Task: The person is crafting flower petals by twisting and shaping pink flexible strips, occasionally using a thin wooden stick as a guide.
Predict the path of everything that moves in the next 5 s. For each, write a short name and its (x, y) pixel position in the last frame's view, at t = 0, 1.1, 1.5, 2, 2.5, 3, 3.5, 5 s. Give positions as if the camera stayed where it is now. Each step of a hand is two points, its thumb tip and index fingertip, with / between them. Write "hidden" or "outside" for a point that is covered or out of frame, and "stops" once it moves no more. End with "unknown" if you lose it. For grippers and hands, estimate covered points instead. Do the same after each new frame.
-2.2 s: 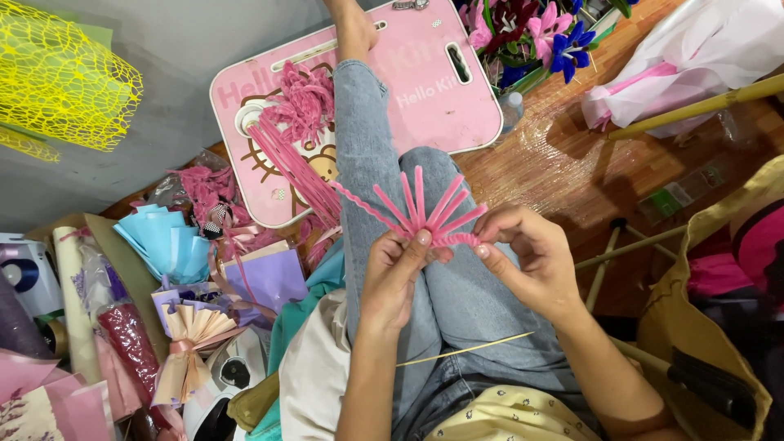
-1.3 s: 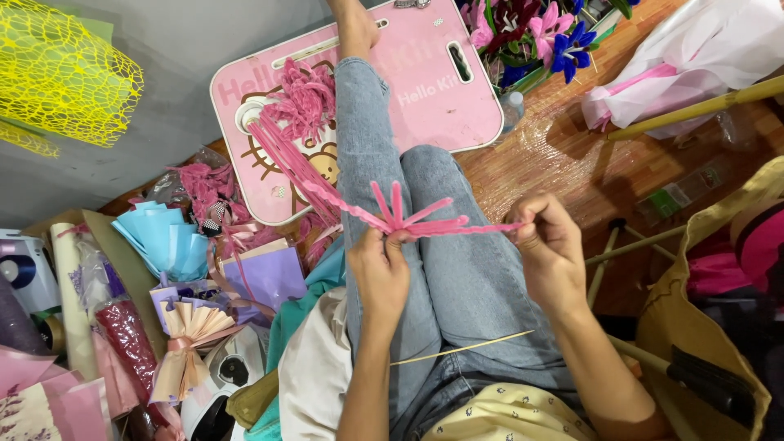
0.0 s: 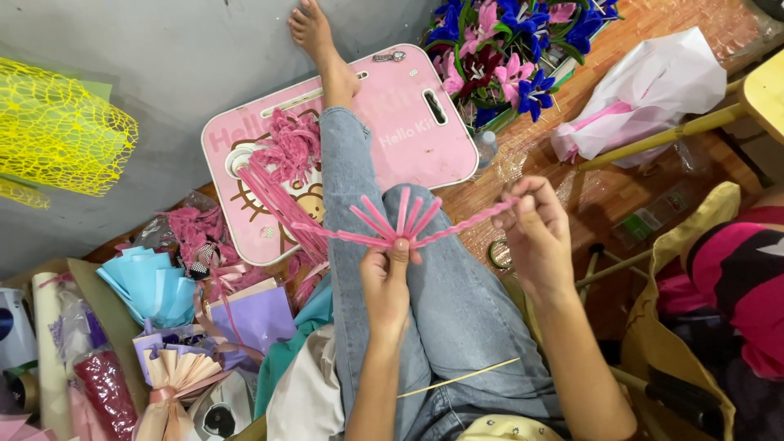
pink pipe-cleaner petal: (402, 233) (436, 251) (437, 251) (437, 254) (438, 255) (443, 247) (459, 241) (459, 252)
left hand: (400, 236)/(416, 252) (446, 257)/(435, 263) (442, 261)/(434, 263) (445, 272)/(441, 269) (448, 276)/(440, 277) (436, 260)/(432, 257) (450, 263)/(438, 248) (448, 275)/(448, 279)
right hand: (526, 199)/(514, 192) (460, 236)/(440, 229) (450, 241)/(447, 242) (431, 258)/(431, 249) (429, 265)/(431, 265) (436, 252)/(441, 262) (452, 237)/(448, 245) (433, 262)/(431, 269)

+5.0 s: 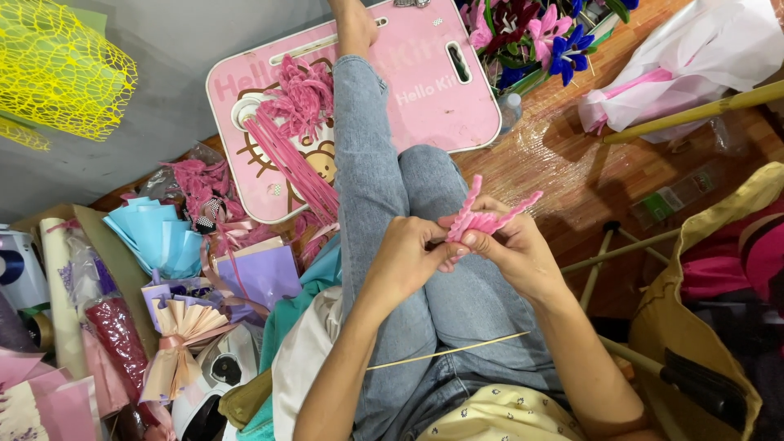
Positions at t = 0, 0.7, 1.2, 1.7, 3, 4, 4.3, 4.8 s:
pink pipe-cleaner petal: (480, 222) (496, 217) (519, 236) (524, 249) (527, 239) (531, 230) (535, 230) (548, 232)
left hand: (464, 246)/(465, 249) (456, 228)/(459, 237) (480, 229)/(482, 224) (480, 250)/(480, 252) (485, 231)/(497, 243) (505, 238)/(489, 232) (494, 238)/(489, 244) (498, 254)/(491, 258)
right hand: (453, 231)/(450, 238) (498, 209)/(482, 210) (508, 221)/(487, 213) (537, 230)/(456, 231) (561, 210)/(487, 257) (567, 195)/(489, 209) (575, 194)/(494, 190) (577, 193)/(508, 202)

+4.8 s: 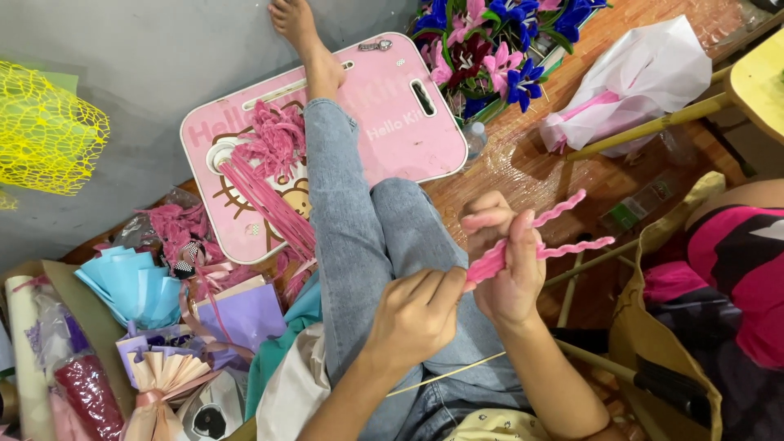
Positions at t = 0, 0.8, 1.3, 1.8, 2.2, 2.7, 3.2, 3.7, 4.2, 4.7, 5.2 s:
pink pipe-cleaner petal: (510, 254) (525, 267) (527, 256) (517, 260) (513, 261) (508, 264) (507, 260) (452, 261) (432, 250) (429, 252) (434, 234)
left hand: (466, 278)/(460, 282) (493, 299)/(479, 305) (496, 282)/(476, 316) (477, 261)/(490, 273) (478, 273)/(489, 288) (457, 280)/(465, 271) (458, 272)/(457, 285) (430, 266)/(433, 252) (411, 251)/(422, 239) (413, 252)/(413, 243) (421, 240)/(425, 237)
right hand: (531, 215)/(470, 228) (545, 211)/(516, 284) (559, 197)/(528, 269) (529, 231)/(444, 223) (495, 245)/(420, 261) (511, 238)/(430, 267) (519, 228)/(436, 243) (463, 247)/(452, 243) (448, 255)/(456, 224) (442, 253)/(453, 223) (437, 247)/(450, 224)

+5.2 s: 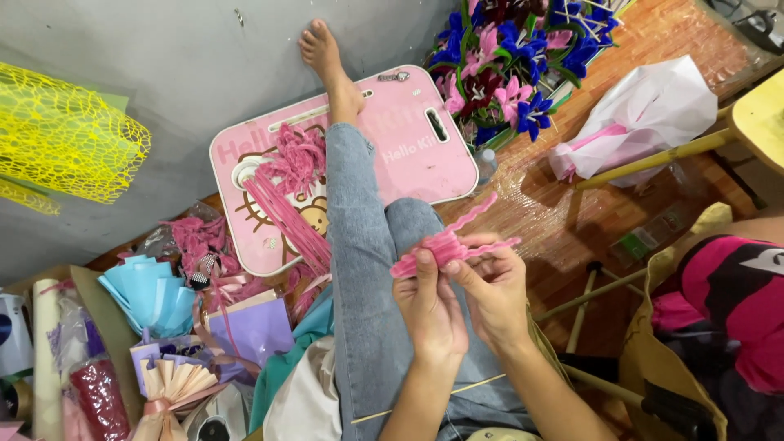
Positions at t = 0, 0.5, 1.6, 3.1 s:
pink pipe-cleaner petal: (442, 250) (467, 257) (417, 256) (431, 260)
left hand: (430, 256)/(433, 253) (454, 256)/(457, 259) (410, 253)/(408, 245) (430, 254)/(429, 254)
right hand: (445, 263)/(457, 241) (488, 253)/(479, 227) (429, 257)/(439, 236) (439, 261)/(446, 245)

